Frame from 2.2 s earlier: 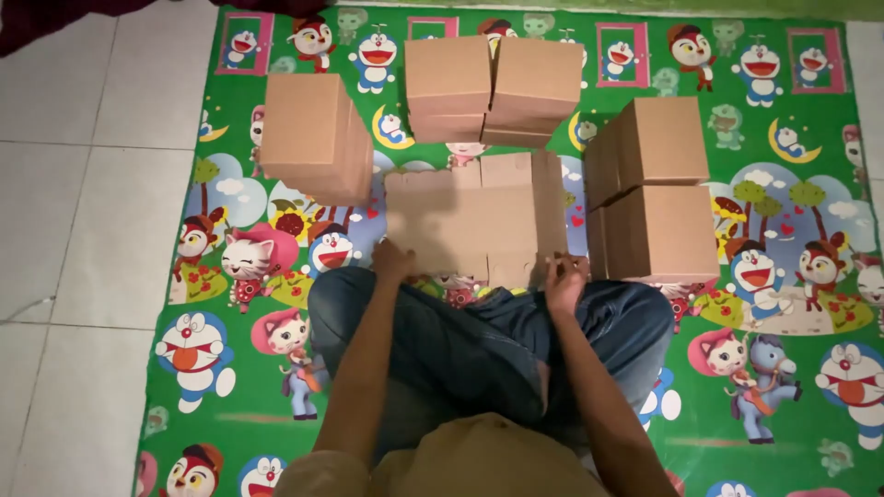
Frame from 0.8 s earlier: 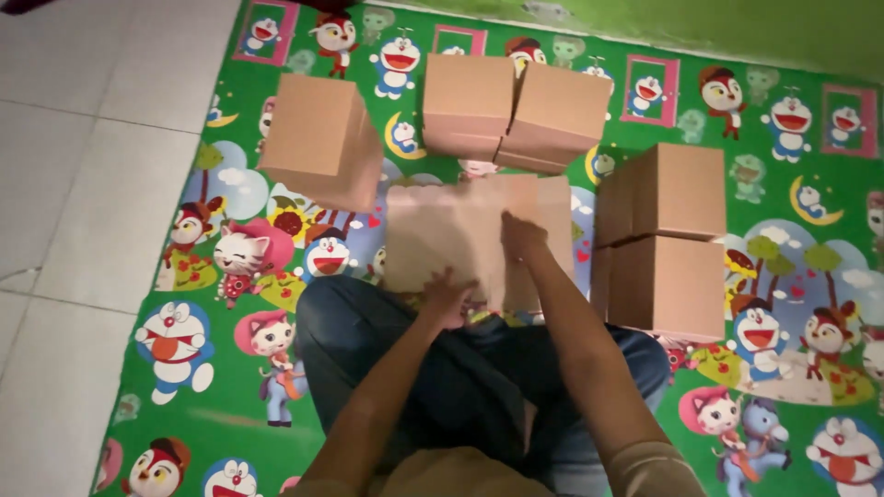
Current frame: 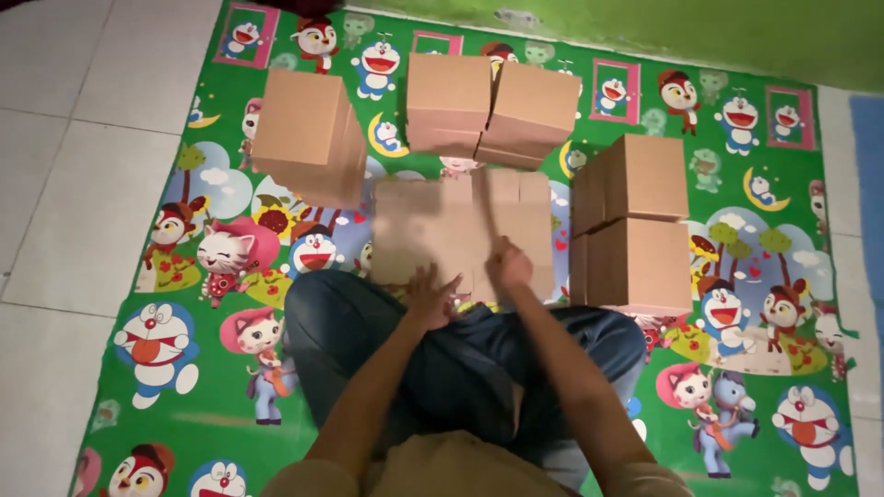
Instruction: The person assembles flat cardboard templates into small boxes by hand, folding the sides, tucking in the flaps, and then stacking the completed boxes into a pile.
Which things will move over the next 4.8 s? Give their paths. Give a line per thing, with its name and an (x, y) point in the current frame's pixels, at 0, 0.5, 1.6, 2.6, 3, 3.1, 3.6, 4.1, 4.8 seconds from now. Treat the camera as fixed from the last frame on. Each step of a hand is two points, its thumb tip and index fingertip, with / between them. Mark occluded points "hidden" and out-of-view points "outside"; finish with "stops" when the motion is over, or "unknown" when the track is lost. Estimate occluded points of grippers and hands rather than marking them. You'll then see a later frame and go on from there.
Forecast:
flat brown cardboard box template: (442, 235) (441, 234) (436, 252) (442, 252) (451, 262) (455, 261) (444, 257) (453, 264) (441, 254)
left hand: (448, 310)/(464, 272) (443, 281)/(436, 263) (448, 301)/(438, 263) (462, 286)/(448, 271) (438, 284)/(427, 267) (430, 281)/(415, 272) (425, 289)/(424, 283) (433, 283)/(431, 259) (420, 299)/(409, 264)
right hand: (495, 256)/(501, 241) (437, 275)/(446, 258) (455, 250)/(461, 203) (457, 268)/(474, 253) (482, 274)/(495, 239) (489, 284)/(490, 251) (444, 313)/(472, 271) (495, 300)/(493, 291) (487, 303)/(485, 292)

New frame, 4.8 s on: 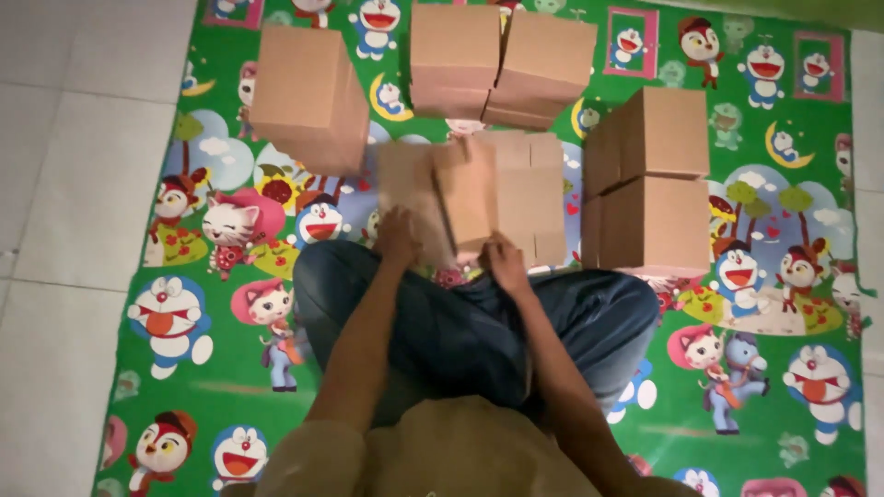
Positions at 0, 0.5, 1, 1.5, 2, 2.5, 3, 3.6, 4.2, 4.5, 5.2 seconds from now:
flat brown cardboard box template: (445, 200) (477, 206) (476, 203) (493, 200) (491, 208) (479, 201) (476, 202) stops
left hand: (425, 246)/(413, 212) (433, 244)/(401, 215) (423, 235)/(414, 206) (469, 234)/(474, 205) (470, 254)/(473, 204) (488, 247)/(459, 196) (427, 223)/(403, 189) (450, 276)/(468, 231) (457, 246)/(462, 236) (462, 229)/(473, 209) (479, 262)/(473, 230)
right hand: (492, 248)/(490, 237) (525, 253)/(531, 257) (508, 257)/(507, 258) (499, 255)/(500, 264) (520, 259)/(518, 248) (526, 236)/(520, 244) (544, 240)/(544, 250) (516, 274)/(506, 233) (523, 237)/(524, 239) (523, 269)/(524, 234) (537, 241)/(550, 217)

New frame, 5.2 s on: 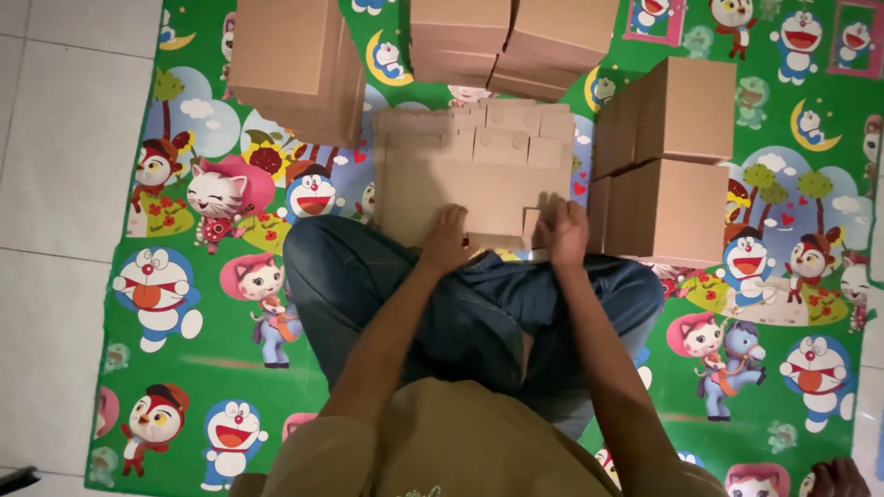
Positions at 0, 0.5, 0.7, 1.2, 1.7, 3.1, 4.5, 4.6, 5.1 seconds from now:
flat brown cardboard box template: (472, 191) (471, 182) (468, 183) (472, 179) (464, 183) (470, 177) (460, 177) (463, 180) (458, 190)
left hand: (475, 247)/(470, 214) (480, 217)/(466, 177) (478, 219)/(474, 183) (476, 220)/(477, 179) (388, 196)/(385, 198) (374, 205)/(366, 196) (375, 189)/(370, 172) (383, 185)/(381, 166) (419, 196)/(424, 141)
right hand: (537, 227)/(552, 203) (509, 225)/(522, 223) (507, 229)/(520, 221) (518, 225)/(525, 224) (427, 242)/(417, 225) (429, 211)/(443, 207) (532, 172)/(522, 136) (528, 171)/(519, 131) (525, 194)/(505, 135)

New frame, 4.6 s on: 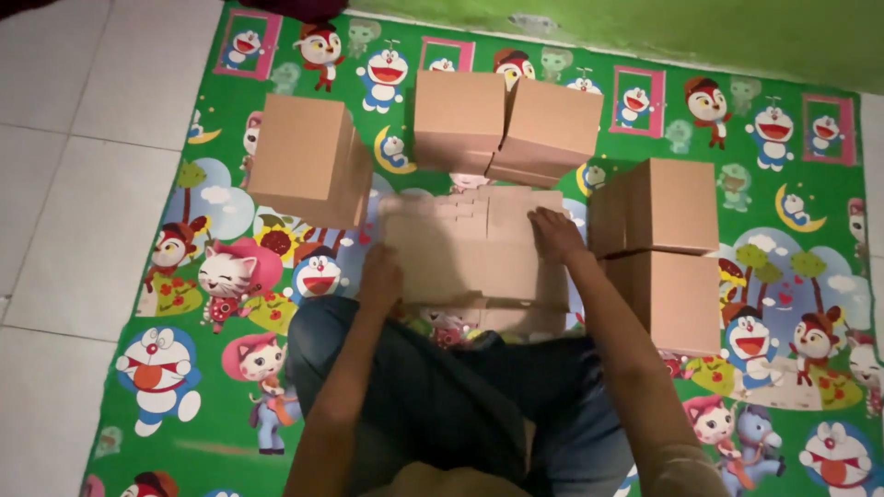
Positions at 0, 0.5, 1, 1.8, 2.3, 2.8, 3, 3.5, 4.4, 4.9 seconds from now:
flat brown cardboard box template: (477, 260) (473, 271) (469, 273) stops
left hand: (400, 266)/(399, 248) (434, 274)/(440, 224) (428, 281)/(445, 239) (448, 280)/(455, 244) (440, 298)/(457, 255) (443, 298)/(459, 260) (442, 271)/(462, 251) (411, 288)/(438, 246) (411, 274)/(437, 248) (407, 278)/(441, 247)
right hand: (539, 250)/(529, 213) (537, 275)/(517, 221) (529, 269)/(520, 236) (511, 294)/(507, 264) (493, 309)/(501, 269) (495, 316)/(485, 263) stops

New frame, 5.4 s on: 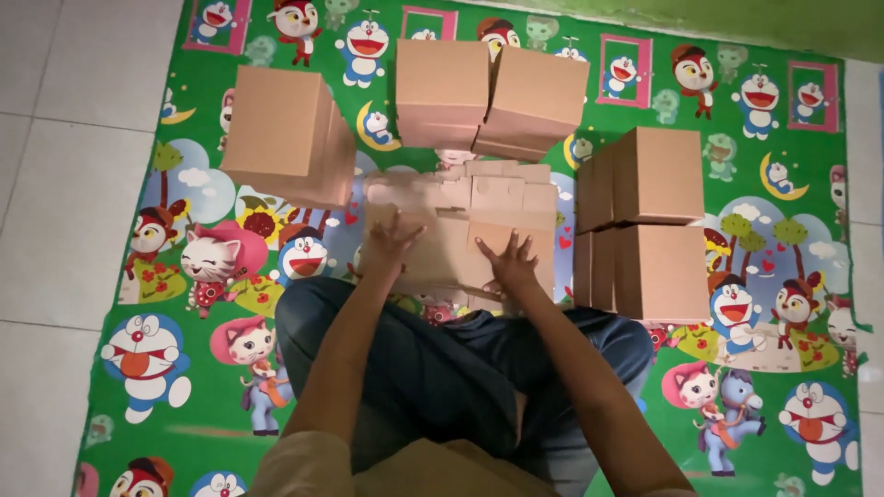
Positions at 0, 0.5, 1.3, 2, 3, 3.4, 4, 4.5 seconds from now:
flat brown cardboard box template: (456, 251) (458, 253) (441, 263) (451, 269) (438, 267) (416, 260) (398, 273) (394, 270)
left hand: (402, 266)/(424, 226) (427, 266)/(432, 220) (399, 271)/(361, 242) (389, 278)/(370, 249) (382, 271)/(358, 244) (436, 310)/(444, 300) (440, 327)/(446, 286) (466, 323)/(468, 294)
right hand: (486, 289)/(476, 238) (486, 291)/(477, 239) (503, 284)/(500, 254) (529, 302)/(537, 283) (489, 311)/(493, 307) (489, 316)/(491, 312) (473, 323)/(487, 290) (485, 315)/(495, 308)

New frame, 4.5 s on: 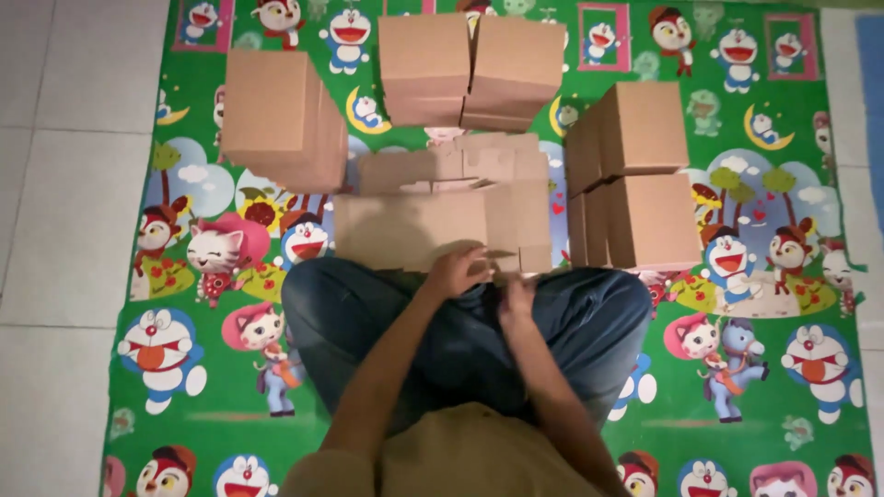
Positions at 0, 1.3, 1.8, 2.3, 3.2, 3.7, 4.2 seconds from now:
left hand: (489, 274)/(488, 248) (470, 268)/(467, 266) stops
right hand: (506, 270)/(515, 263) (479, 278)/(478, 273) (479, 272)/(478, 270) (472, 274)/(474, 272) (461, 282)/(466, 280) (468, 272)/(468, 272) (466, 271)/(468, 272)

